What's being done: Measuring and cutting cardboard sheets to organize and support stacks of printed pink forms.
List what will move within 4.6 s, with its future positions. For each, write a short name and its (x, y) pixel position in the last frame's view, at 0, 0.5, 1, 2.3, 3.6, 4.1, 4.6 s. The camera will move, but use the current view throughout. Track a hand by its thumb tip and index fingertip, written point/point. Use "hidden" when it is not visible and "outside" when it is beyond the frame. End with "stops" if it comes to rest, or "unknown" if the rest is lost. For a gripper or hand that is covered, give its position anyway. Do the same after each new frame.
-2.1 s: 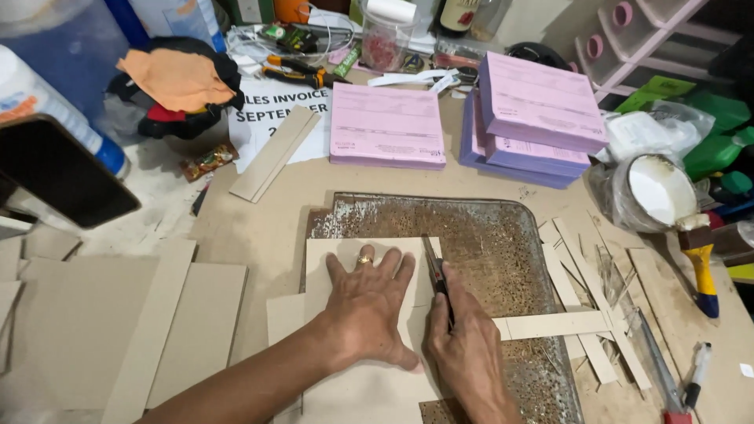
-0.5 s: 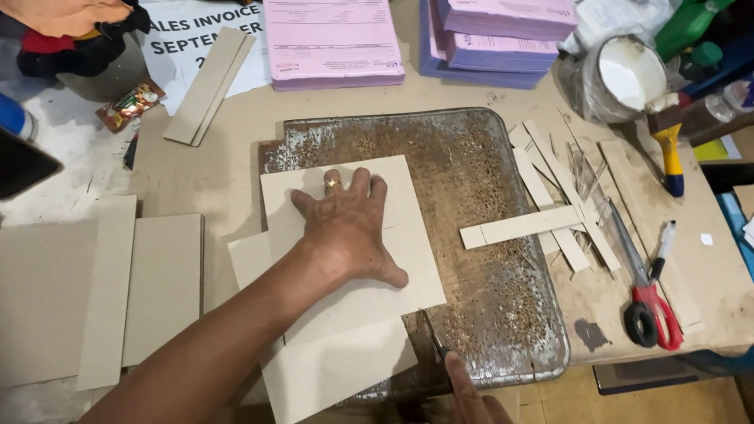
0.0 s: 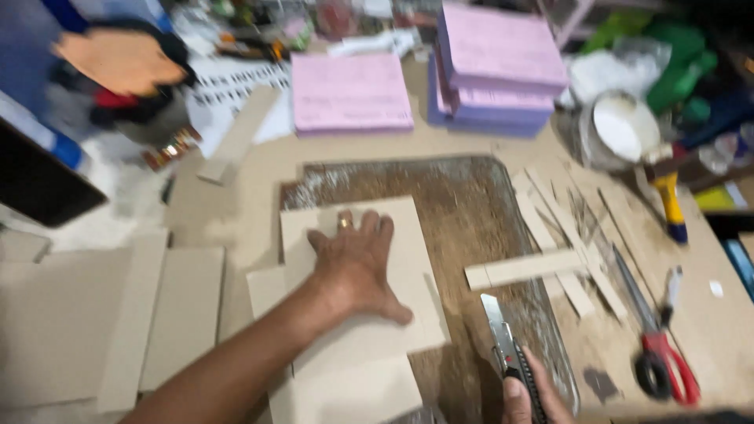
utility knife: (509, 351) (408, 233) (400, 228) (475, 343) (401, 233) (438, 372) hidden
right hand: (516, 381)/(518, 350) (414, 262)/(418, 223) (403, 254)/(409, 217) (476, 372)/(476, 330) (410, 255)/(410, 220) outside/(448, 376) unknown

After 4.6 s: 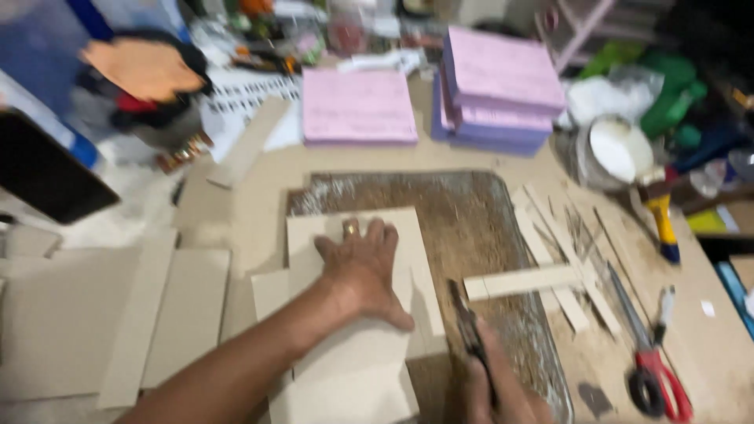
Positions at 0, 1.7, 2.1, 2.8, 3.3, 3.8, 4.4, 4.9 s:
utility knife: hidden hidden (470, 307) (452, 278) (446, 273) (449, 277) (439, 283) (481, 325)
cut cardboard strip: hidden hidden hidden (419, 284) (416, 281) (420, 280) (421, 288) (453, 322)
left hand: (415, 332)/(393, 230) (415, 333)/(392, 231) (415, 333)/(393, 228) (414, 336)/(391, 229) (413, 334)/(391, 230) (411, 337)/(389, 234) (392, 268)/(395, 236) (408, 262)/(413, 243)

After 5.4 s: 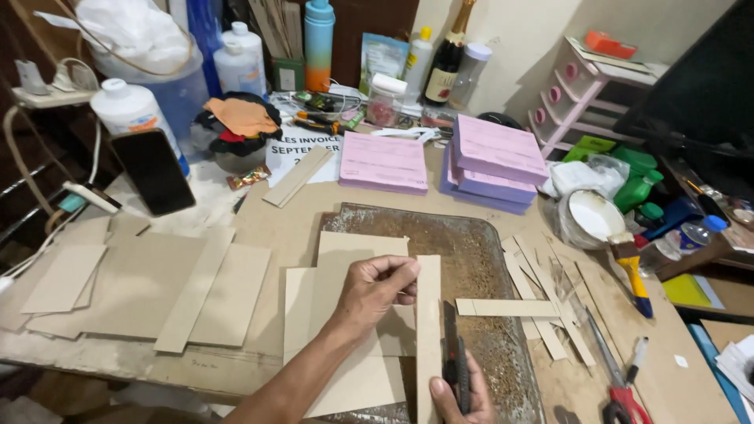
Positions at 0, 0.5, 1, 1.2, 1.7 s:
utility knife: (455, 353) (449, 329) (475, 337) stops
cut cardboard strip: (429, 336) (342, 277) (342, 291) (356, 308) (347, 320)
marker pen: (636, 359) (636, 359) (645, 355) (647, 306) (400, 308)
left hand: (419, 273)/(424, 270) (342, 289)/(345, 283) (312, 342)/(325, 316) (354, 336)/(356, 316) (340, 340)/(339, 330)
right hand: (434, 379)/(455, 348) (452, 340)/(460, 310) (633, 371)/(638, 371) (618, 328)/(640, 318) (372, 315)/(366, 313)

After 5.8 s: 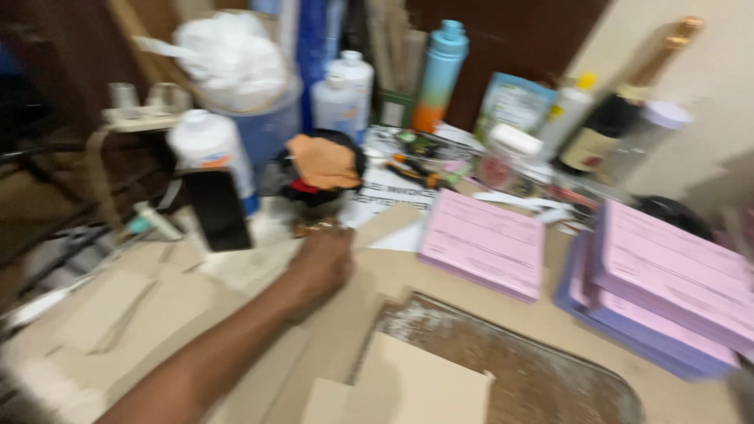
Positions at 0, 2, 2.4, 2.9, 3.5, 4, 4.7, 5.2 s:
trimmed cardboard sheet: (418, 389) (418, 389) (404, 411) (415, 409) (291, 378) outside outside outside
plain cardboard sheet: (328, 403) (328, 403) (328, 403) (328, 403) (328, 403) (328, 403) outside (358, 367)
left hand: (351, 259)/(351, 244) (557, 382)/(584, 354) outside/(323, 396) outside/(338, 379) outside outside outside outside

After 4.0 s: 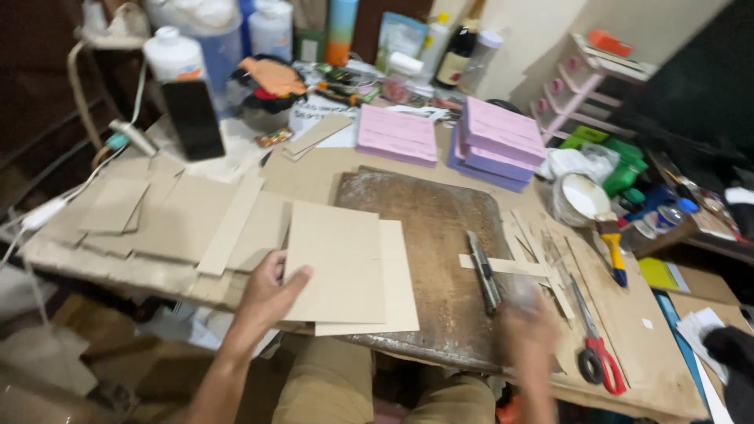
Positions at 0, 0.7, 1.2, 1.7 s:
trimmed cardboard sheet: (335, 263) (381, 268) (374, 275) (387, 266)
plain cardboard sheet: (395, 283) (363, 328) (351, 244) (353, 302)
marker pen: (522, 297) (556, 322) stops
thin cardboard sliver: (489, 259) (579, 284) stops
left hand: (309, 269)/(298, 257) (352, 278)/(332, 249) (319, 334)/(335, 319) (334, 311)/(334, 311)
right hand: (515, 308)/(524, 292) (476, 312)/(473, 300) (422, 318)/(425, 302) (412, 322)/(423, 305)

